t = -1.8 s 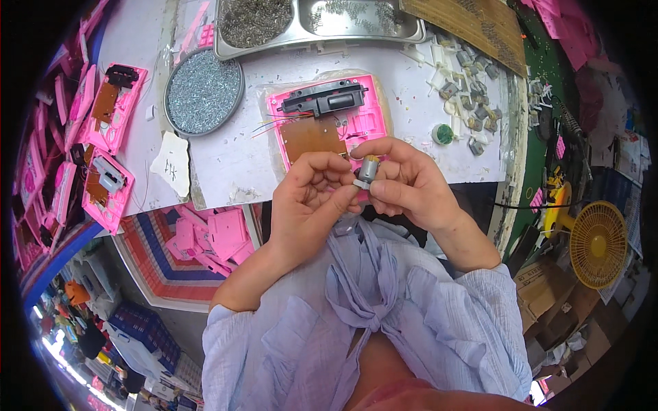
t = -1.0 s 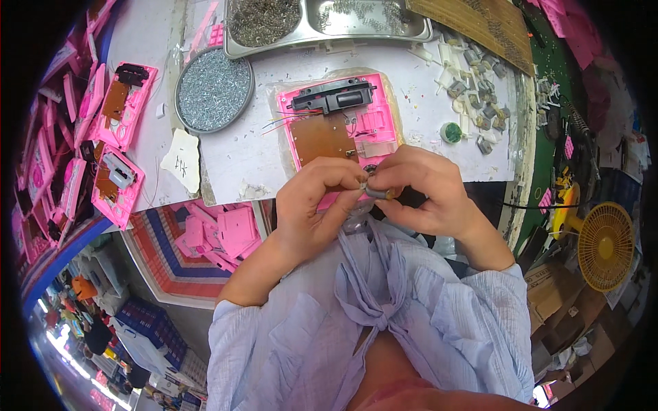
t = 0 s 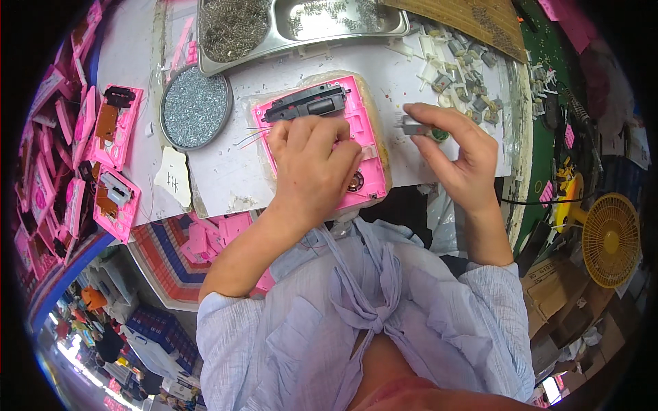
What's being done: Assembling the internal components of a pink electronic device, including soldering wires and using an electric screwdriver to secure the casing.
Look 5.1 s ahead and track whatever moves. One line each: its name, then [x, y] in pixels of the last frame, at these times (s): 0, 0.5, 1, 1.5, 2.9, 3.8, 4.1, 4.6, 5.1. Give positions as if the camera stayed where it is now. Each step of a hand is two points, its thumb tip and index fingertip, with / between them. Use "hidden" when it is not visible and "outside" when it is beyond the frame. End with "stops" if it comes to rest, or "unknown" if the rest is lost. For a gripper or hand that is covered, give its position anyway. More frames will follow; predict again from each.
small silver DC motor: [415, 127] [356, 128] hidden hidden [345, 128] [353, 125] stops
black-handled soldering iron: [589, 144] [589, 144] [589, 144] [589, 144] [589, 144] [589, 144] [588, 150] [542, 127] [449, 163]
left hand: [355, 159]/[356, 146] [314, 184]/[311, 165] [298, 165]/[297, 158] [300, 165]/[297, 158] [333, 141]/[336, 122] [351, 141]/[351, 132] [346, 161]/[347, 151] [326, 143]/[322, 137] [342, 145]/[338, 137]
right hand: [417, 138]/[416, 114] [367, 137]/[358, 120] [342, 132]/[338, 120] [304, 141]/[295, 131] [353, 136]/[358, 125] [590, 156]/[584, 148] [597, 181]/[592, 169] [545, 162]/[544, 132] [438, 173]/[438, 153]

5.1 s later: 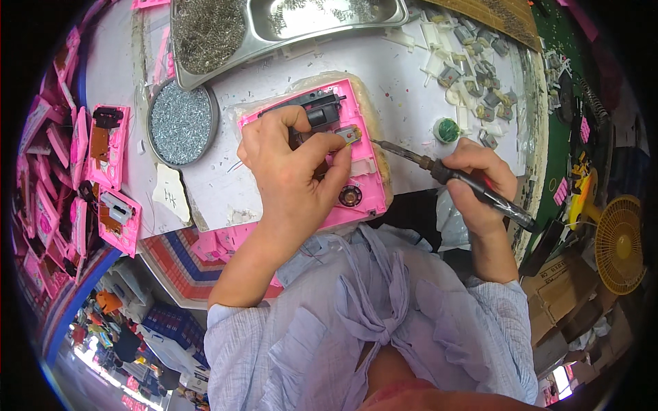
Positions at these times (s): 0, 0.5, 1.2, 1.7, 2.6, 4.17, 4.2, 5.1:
black-handled soldering iron: [458, 179] [450, 177] [452, 181] [455, 177] [448, 171] [449, 173] [449, 173] [435, 173]
left hand: [339, 153]/[334, 145] [339, 153]/[334, 145] [338, 153]/[334, 144] [339, 152]/[331, 144] [340, 146]/[334, 139] [343, 143]/[335, 138] [343, 143]/[335, 138] [267, 150]/[267, 143]
right hand: [446, 183]/[446, 160] [430, 180]/[433, 156] [434, 182]/[439, 157] [435, 180]/[440, 155] [425, 174]/[430, 148] [426, 173]/[432, 152] [427, 173]/[432, 152] [430, 162]/[437, 129]

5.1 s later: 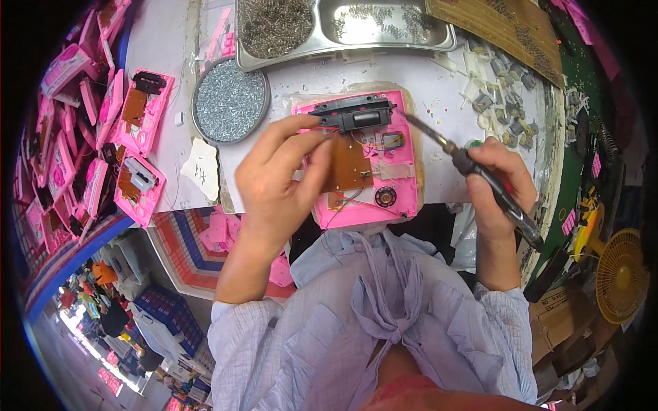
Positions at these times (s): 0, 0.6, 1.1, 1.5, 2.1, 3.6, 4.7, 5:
black-handled soldering iron: [478, 175] [397, 110] [395, 115] [373, 155] [467, 169] [443, 186] [439, 181] [440, 182]
left hand: [318, 140]/[321, 133] [350, 138]/[350, 132] [346, 133]/[347, 128] [337, 142]/[330, 138] [347, 144]/[339, 139] stops
right hand: [464, 174]/[474, 146] [369, 128]/[361, 68] [366, 129]/[362, 71] [363, 166]/[345, 133] [449, 175]/[469, 143] [425, 182]/[426, 170] [418, 174]/[415, 159] [421, 177]/[420, 164]

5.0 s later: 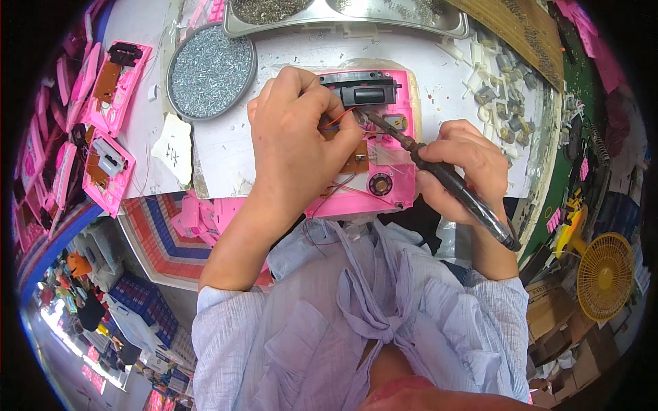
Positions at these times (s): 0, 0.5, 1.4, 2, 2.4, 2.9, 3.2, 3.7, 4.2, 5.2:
black-handled soldering iron: [444, 173] [453, 179] [472, 183] [489, 158] [443, 151] [482, 214] [475, 208] [482, 208] [488, 216] [478, 218]
left hand: [344, 121]/[333, 119] [343, 122]/[332, 120] [336, 125]/[329, 116] [372, 151]/[375, 143] [378, 153]/[376, 145] [360, 173]/[370, 164] [361, 175]/[371, 164] [362, 176]/[372, 165] [360, 178]/[372, 167] [366, 179]/[368, 171]
right hand: [422, 166]/[426, 151] [427, 171]/[435, 154] [437, 174]/[453, 155] [438, 159]/[455, 125] [405, 144]/[417, 112] [451, 211]/[451, 193] [443, 205]/[441, 189] [457, 208]/[456, 190] [455, 213]/[455, 197] [443, 211]/[444, 197]

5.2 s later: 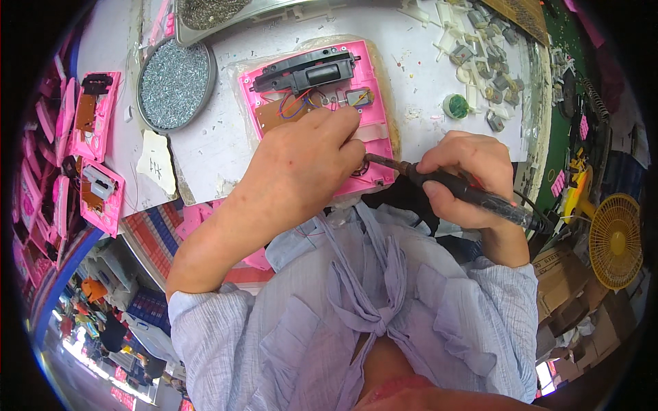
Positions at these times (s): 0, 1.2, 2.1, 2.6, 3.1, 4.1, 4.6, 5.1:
black-handled soldering iron: [458, 187] [595, 192] [613, 147] stops
left hand: [342, 160]/[343, 152] [345, 172]/[350, 158] [324, 165]/[334, 149] [331, 158]/[343, 146] [309, 154]/[323, 132] [327, 146]/[342, 121] [332, 116]/[345, 91] [335, 106]/[344, 90]
right hand: [429, 184]/[426, 168] [582, 161]/[586, 155] [366, 176]/[375, 161] [359, 174]/[369, 165] [355, 172]/[372, 166] [366, 101]/[383, 94] [366, 96]/[385, 94] [371, 92]/[385, 91]

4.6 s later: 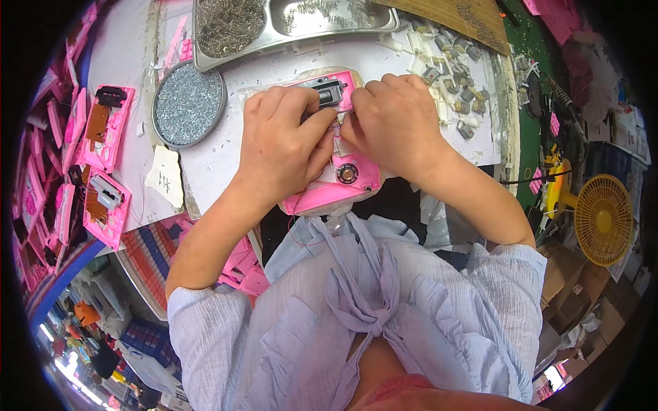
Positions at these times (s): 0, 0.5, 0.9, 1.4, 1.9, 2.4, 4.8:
left hand: [325, 134]/[335, 113] [327, 127]/[334, 112] [333, 127]/[331, 118] [339, 124]/[339, 116] [335, 128]/[341, 115] [340, 123]/[348, 110] [305, 123]/[263, 63]
right hand: [352, 117]/[367, 114] [356, 114]/[367, 113] [351, 114]/[368, 114] [384, 121]/[387, 117] [363, 119]/[375, 121] [363, 116]/[375, 113] [386, 126]/[391, 80]

